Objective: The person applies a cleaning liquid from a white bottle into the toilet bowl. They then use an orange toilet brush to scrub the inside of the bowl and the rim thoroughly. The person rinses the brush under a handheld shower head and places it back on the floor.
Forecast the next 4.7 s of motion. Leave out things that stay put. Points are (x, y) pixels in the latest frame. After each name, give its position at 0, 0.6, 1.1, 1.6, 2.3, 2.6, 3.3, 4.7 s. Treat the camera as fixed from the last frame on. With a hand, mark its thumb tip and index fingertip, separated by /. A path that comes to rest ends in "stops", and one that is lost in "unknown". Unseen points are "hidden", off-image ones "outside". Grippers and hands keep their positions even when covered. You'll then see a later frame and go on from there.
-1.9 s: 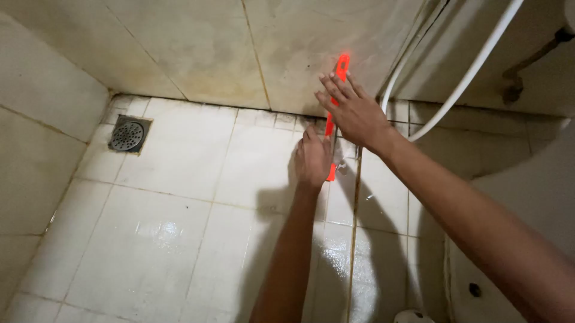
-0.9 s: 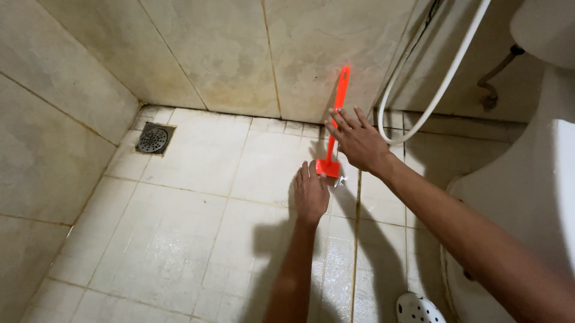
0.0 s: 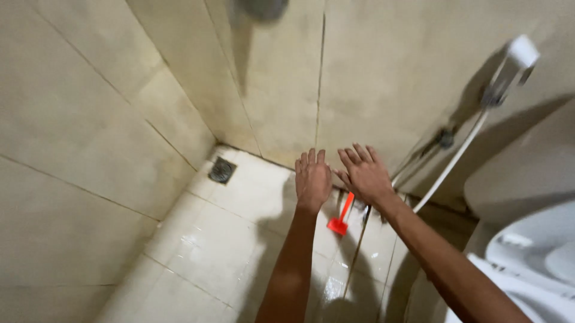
left hand: (327, 165)/(322, 150) (328, 46)/(310, 18) outside outside outside outside outside outside
right hand: (337, 172)/(341, 149) (344, 37)/outside outside outside outside outside outside outside

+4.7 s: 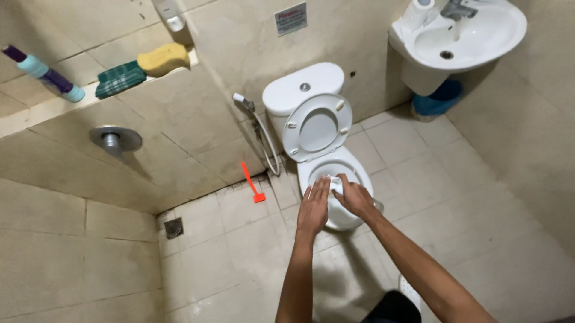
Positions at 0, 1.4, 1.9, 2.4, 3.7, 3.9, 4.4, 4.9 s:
clear spray bottle with white trigger: (352, 195) (373, 193) (369, 192) (370, 196) (374, 199) stops
left hand: (320, 202)/(327, 178) (356, 194)/(349, 183) (353, 195)/(346, 182) (355, 197)/(350, 186) (357, 201)/(354, 189) stops
right hand: (333, 192)/(339, 175) (357, 193)/(360, 183) (353, 192)/(356, 181) (356, 195)/(358, 184) (358, 196)/(363, 189) stops

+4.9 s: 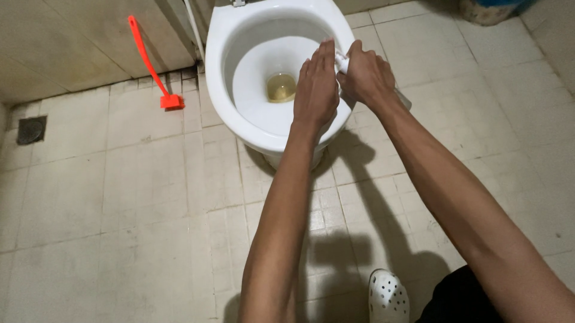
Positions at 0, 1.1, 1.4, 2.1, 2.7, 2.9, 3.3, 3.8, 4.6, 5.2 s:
clear spray bottle with white trigger: (371, 82) (363, 107) (368, 105) (374, 105) (398, 110) (390, 113) (399, 109) (396, 115) (393, 120) (388, 123)
left hand: (325, 78)/(329, 40) (336, 84)/(335, 45) (341, 91)/(338, 50) (330, 91)/(341, 47) (358, 98)/(357, 68) (360, 101)/(355, 66) (359, 106)/(354, 69) (358, 105)/(354, 74) (359, 104)/(349, 78) (348, 111)/(339, 84)
right hand: (341, 80)/(352, 56) (341, 86)/(353, 68) (344, 89)/(354, 72) (349, 89)/(360, 67) (359, 103)/(376, 90) (357, 106)/(371, 85) (365, 106)/(376, 93) (357, 110)/(373, 91) (355, 110)/(371, 98) (346, 116)/(366, 105)

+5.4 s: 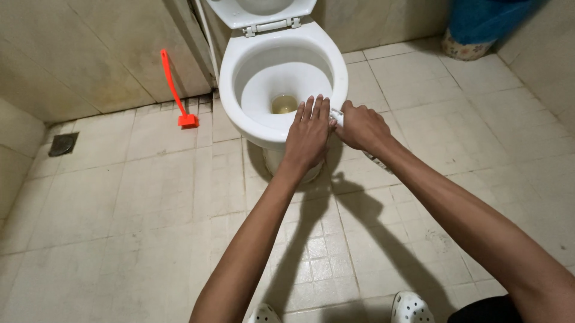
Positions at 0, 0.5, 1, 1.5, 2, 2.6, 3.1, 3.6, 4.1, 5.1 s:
clear spray bottle with white trigger: (362, 138) (350, 146) (324, 153) (300, 154) (289, 155) (274, 149) (269, 134) (259, 131) (261, 123) (260, 102)
left hand: (333, 122)/(324, 99) (322, 125)/(312, 106) (290, 120)/(282, 109) (268, 123)/(258, 112) (257, 126)/(247, 115) (238, 122)/(230, 116) (230, 114)/(222, 101) (222, 113)/(216, 98) (223, 102)/(214, 88) (224, 80)/(215, 67)
right hand: (335, 127)/(348, 117) (324, 135)/(337, 133) (294, 139)/(307, 127) (270, 131)/(281, 125) (260, 135)/(270, 129) (245, 130)/(258, 131) (237, 119)/(249, 113) (228, 119)/(241, 113) (227, 106)/(244, 109) (227, 87)/(243, 84)

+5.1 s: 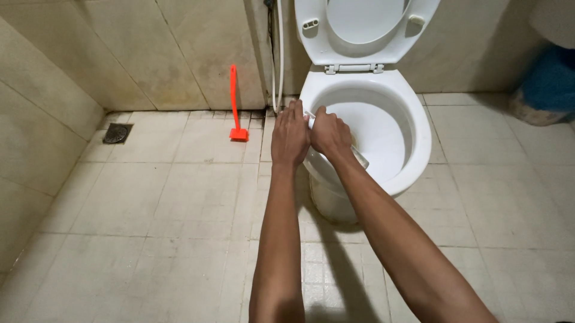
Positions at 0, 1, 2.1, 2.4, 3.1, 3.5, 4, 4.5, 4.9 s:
clear spray bottle with white trigger: (336, 142) (342, 136) (353, 128) (361, 128) (381, 130) (385, 126) (398, 120) (396, 120) (406, 127)
left hand: (306, 116)/(299, 101) (314, 115)/(308, 100) (324, 113)/(316, 97) (333, 117)/(325, 99) (351, 121)/(341, 98) (353, 121)/(347, 93) (367, 119)/(362, 95) (370, 115)/(366, 83) (366, 122)/(363, 96)
right hand: (307, 122)/(321, 121) (314, 119)/(325, 117) (323, 118)/(336, 110) (333, 122)/(346, 108) (353, 123)/(367, 107) (364, 128)/(373, 101) (373, 111)/(388, 86) (376, 117)/(384, 86) (382, 127)/(392, 107)

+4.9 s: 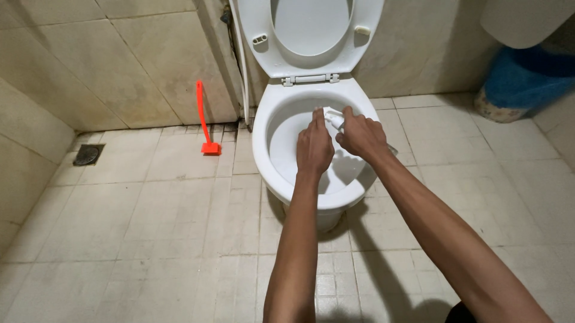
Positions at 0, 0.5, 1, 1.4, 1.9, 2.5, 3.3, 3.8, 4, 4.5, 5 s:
clear spray bottle with white trigger: (363, 137) (366, 136) (352, 136) (342, 135) (325, 140) (313, 146) (307, 150) (308, 153) (308, 152) (321, 152) (333, 152)
left hand: (322, 134)/(317, 109) (322, 140)/(319, 113) (312, 141)/(306, 115) (298, 143)/(295, 117) (283, 142)/(279, 118) (275, 145)/(271, 122) (267, 149)/(261, 125) (268, 151)/(261, 129) (268, 154)/(262, 131) (282, 152)/(273, 129) (293, 155)/(287, 130)
right hand: (339, 138)/(348, 118) (344, 139)/(344, 115) (331, 141)/(328, 114) (321, 141)/(322, 123) (305, 145)/(304, 127) (295, 150)/(291, 132) (286, 156)/(285, 131) (285, 158)/(285, 133) (286, 157)/(289, 138) (301, 155)/(303, 136) (312, 154)/(317, 135)

